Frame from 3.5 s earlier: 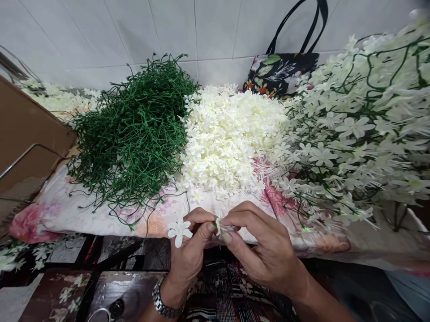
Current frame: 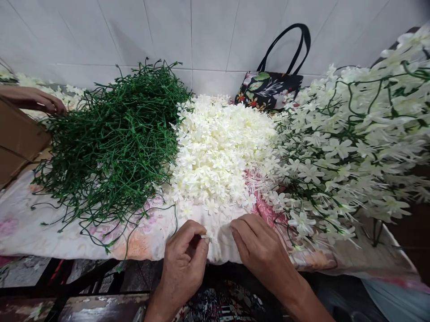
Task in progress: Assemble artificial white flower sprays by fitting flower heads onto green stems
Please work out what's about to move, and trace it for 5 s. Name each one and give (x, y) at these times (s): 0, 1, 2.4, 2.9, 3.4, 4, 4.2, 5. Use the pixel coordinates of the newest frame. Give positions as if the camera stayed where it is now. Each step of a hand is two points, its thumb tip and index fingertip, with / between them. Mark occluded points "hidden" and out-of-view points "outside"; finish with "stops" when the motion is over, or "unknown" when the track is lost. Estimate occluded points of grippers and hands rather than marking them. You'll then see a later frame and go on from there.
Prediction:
thin green plastic stem: (173, 205) (173, 205) (173, 205) (173, 205) (173, 205) (173, 205) (173, 205) (174, 215)
small white flower head: (206, 239) (210, 234) (211, 249) (211, 248) (213, 249) (218, 242) (216, 236) (218, 238)
left hand: (202, 235)/(207, 242) (203, 234)/(206, 240) (205, 246)/(212, 255) (207, 247)/(212, 248) (204, 248)/(209, 259) (169, 243)/(180, 240) (127, 229)/(143, 222) (161, 217)/(173, 217)
right hand: (238, 226)/(230, 233) (226, 236)/(224, 247) (218, 249)/(214, 260) (215, 248)/(215, 256) (212, 266)/(209, 235) (220, 245)/(218, 249) (222, 240)/(218, 240) (222, 240)/(217, 239)

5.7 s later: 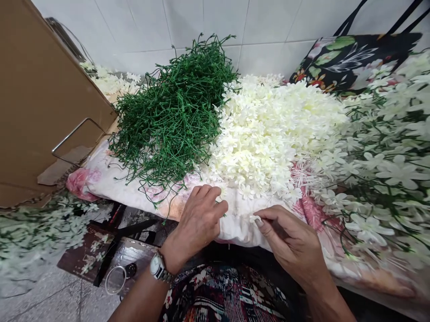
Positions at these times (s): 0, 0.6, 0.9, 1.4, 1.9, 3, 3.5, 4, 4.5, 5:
thin green plastic stem: (216, 211) (223, 237) (223, 244) (227, 240) (231, 235) (225, 240) (227, 243) (232, 240) (228, 240) (225, 243)
small white flower head: (256, 220) (263, 231) (252, 233) (249, 224) (248, 219) (248, 216) (250, 221) (247, 219) (246, 215) (251, 223)
left hand: (208, 206)/(222, 213) (226, 213)/(233, 222) (240, 224)/(237, 230) (234, 218)/(240, 227) (235, 216)/(240, 227) (239, 215)/(242, 222) (237, 219)/(243, 225) (235, 216)/(239, 227) (236, 215)/(239, 224) (239, 220)/(240, 224)
right hand: (261, 221)/(256, 222) (266, 228)/(261, 229) (260, 231)/(252, 234) (254, 222)/(250, 228) (252, 217)/(247, 221) (253, 215)/(246, 217) (257, 219)/(251, 224) (254, 216)/(249, 224) (250, 215)/(247, 221) (262, 224)/(259, 224)

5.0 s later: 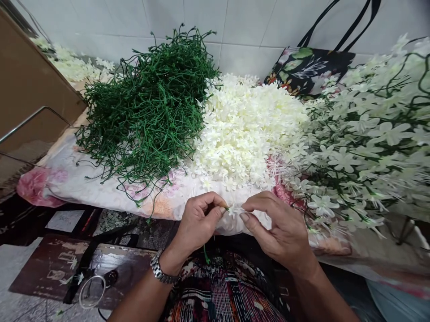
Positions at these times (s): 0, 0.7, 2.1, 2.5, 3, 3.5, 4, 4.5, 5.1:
thin green plastic stem: (211, 233) (216, 231) (221, 237) (221, 236) (219, 233) (219, 233) (214, 236) (221, 220) (211, 223)
small white flower head: (234, 211) (232, 213) (236, 217) (237, 215) (234, 209) (233, 210) (233, 206) (201, 199) (200, 215)
left hand: (223, 209)/(224, 214) (223, 209)/(230, 219) (226, 215)/(231, 222) (225, 213)/(232, 223) (223, 208)/(230, 217) (224, 208)/(230, 218) (224, 207)/(227, 211) (214, 208)/(206, 204) (228, 228)/(225, 229)
right hand: (244, 211)/(242, 210) (240, 209)/(235, 216) (245, 215)/(240, 222) (243, 213)/(240, 217) (241, 208)/(238, 212) (239, 207)/(236, 212) (244, 208)/(240, 206) (238, 230)/(228, 235) (223, 238)/(212, 236)

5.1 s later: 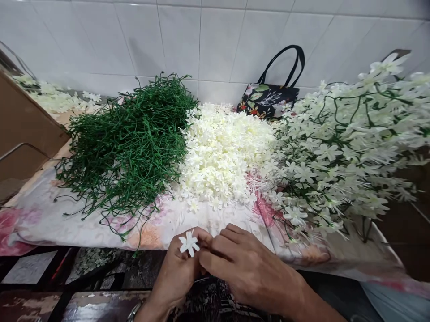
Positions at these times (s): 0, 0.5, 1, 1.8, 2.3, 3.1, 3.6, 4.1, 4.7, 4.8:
thin green plastic stem: (200, 250) (177, 220) (186, 214) (185, 219) (197, 224) (202, 228) (200, 233) (206, 234) stops
small white flower head: (189, 242) (164, 224) (190, 210) (179, 217) (188, 228) (188, 233) (187, 241) (192, 244) (192, 243) (194, 247)
small white flower head: hidden hidden hidden (197, 215) (214, 224) (214, 228) (214, 232) (217, 232) stops
left hand: (216, 253)/(214, 255) (187, 220)/(187, 220) (184, 216)/(193, 211) (196, 215)/(192, 222) (213, 225)/(207, 233) (213, 228)/(210, 230) (211, 233)/(209, 223) (213, 234)/(215, 228) (209, 237)/(212, 226) (209, 237)/(213, 227)
right hand: (212, 265)/(202, 265) (255, 218)/(247, 218) (235, 220)/(230, 225) (239, 225)/(238, 232) (222, 220)/(220, 225) (219, 227)/(217, 232) (219, 236)/(215, 231) (226, 234)/(221, 239) (218, 240)/(215, 226) (218, 242)/(215, 228)

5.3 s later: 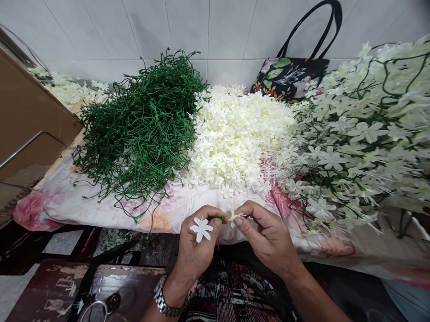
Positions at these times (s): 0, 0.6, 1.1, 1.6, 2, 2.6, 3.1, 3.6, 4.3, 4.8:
thin green plastic stem: (216, 220) (220, 223) (221, 217) (221, 216) (221, 217) (221, 217) (222, 219) (224, 220) (221, 215) (224, 217)
small white flower head: (201, 229) (205, 235) (212, 223) (217, 220) (209, 220) (210, 221) (216, 227) (223, 224) (213, 219) (220, 223)
right hand: (237, 217)/(236, 223) (240, 220)/(236, 226) (236, 213)/(232, 221) (232, 213)/(231, 221) (233, 218)/(231, 215) (232, 215)/(232, 221) (231, 215)/(227, 224) (232, 214)/(229, 224) (241, 212)/(231, 213) (238, 212)/(232, 218)

